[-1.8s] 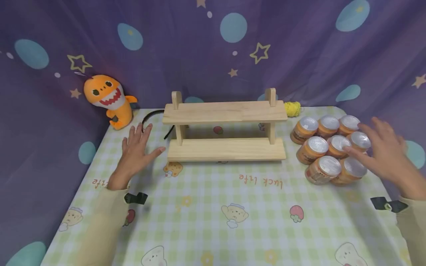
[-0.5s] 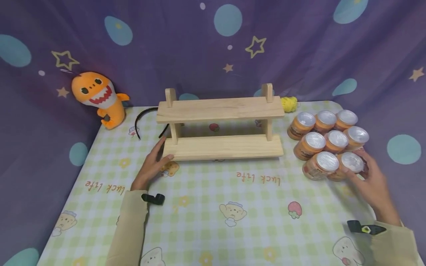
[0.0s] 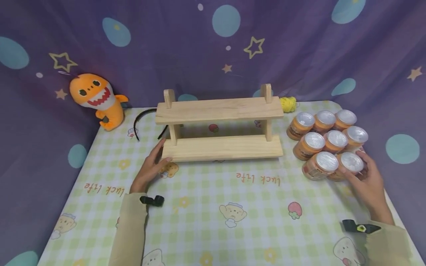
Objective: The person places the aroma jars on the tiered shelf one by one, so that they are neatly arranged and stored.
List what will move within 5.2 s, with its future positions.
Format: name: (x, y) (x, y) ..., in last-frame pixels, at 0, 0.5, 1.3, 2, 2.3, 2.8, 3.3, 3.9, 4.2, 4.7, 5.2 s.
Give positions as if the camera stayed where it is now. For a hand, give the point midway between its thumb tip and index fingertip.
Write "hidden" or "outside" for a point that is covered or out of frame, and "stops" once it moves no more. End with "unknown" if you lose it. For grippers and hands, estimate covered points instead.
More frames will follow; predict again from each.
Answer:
orange aroma jar with silver lid: (347, 166) (348, 166) (362, 160) (370, 135) (358, 121) (320, 102) (289, 93) (247, 87) (229, 86) (204, 88) (186, 95)
right hand: (345, 161) (344, 162) (363, 155) (375, 126) (362, 112) (322, 94) (287, 81) (242, 77) (223, 75) (196, 77) (177, 84)

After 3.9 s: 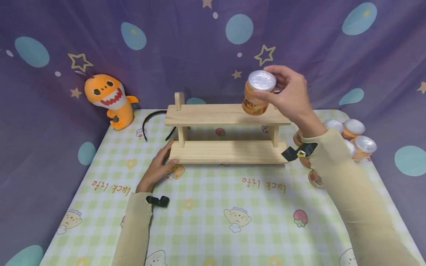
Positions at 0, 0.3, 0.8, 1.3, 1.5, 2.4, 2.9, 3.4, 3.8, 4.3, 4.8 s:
orange aroma jar with silver lid: (258, 92) (241, 91) (215, 91) (198, 97) (194, 99) (187, 104) stops
right hand: (253, 82) (235, 80) (209, 81) (189, 87) (185, 90) (177, 94) (176, 94) (184, 87) (200, 81) (236, 86) (285, 104)

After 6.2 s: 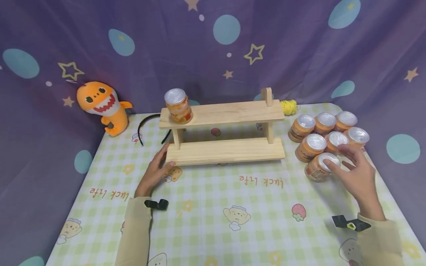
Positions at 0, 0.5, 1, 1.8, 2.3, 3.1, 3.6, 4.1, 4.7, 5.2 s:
orange aroma jar with silver lid: (322, 167) (323, 167) (323, 167) (328, 162) (333, 151) (309, 130) (287, 115) (260, 104) (233, 98) (216, 98)
right hand: (326, 153) (320, 160) (320, 161) (327, 157) (332, 145) (307, 120) (282, 105) (254, 93) (224, 88) (206, 89)

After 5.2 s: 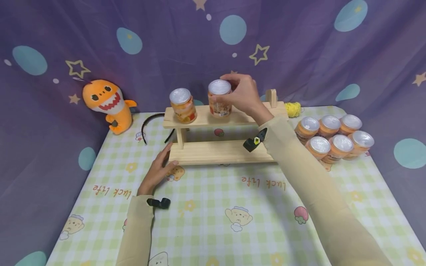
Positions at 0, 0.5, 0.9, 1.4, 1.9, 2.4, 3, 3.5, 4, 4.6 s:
orange aroma jar with silver lid: (220, 98) (211, 101) (209, 103) stops
right hand: (210, 89) (201, 92) (198, 94) (198, 94) (208, 85) (242, 79) (308, 82) (361, 97) (380, 117) (365, 135)

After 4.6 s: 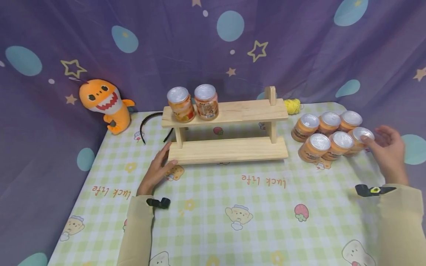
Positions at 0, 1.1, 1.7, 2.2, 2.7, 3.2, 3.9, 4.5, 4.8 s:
orange aroma jar with silver lid: (359, 140) (359, 140) (360, 140) (369, 140) (377, 129) (378, 119) (354, 104) (323, 95) (305, 91)
right hand: (365, 132) (356, 136) (356, 137) (367, 133) (382, 122) (382, 109) (357, 95) (324, 86) (306, 81)

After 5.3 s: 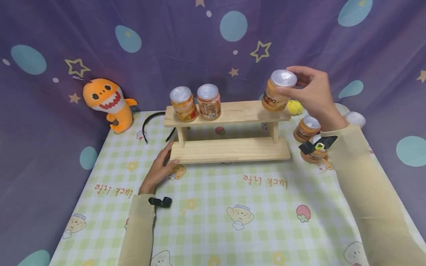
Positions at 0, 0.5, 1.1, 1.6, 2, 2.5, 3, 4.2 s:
orange aroma jar with silver lid: (279, 90) (256, 94) (242, 97) (236, 99) stops
right hand: (276, 81) (251, 84) (237, 87) (230, 90) (230, 90) (251, 80) (296, 79) (351, 124)

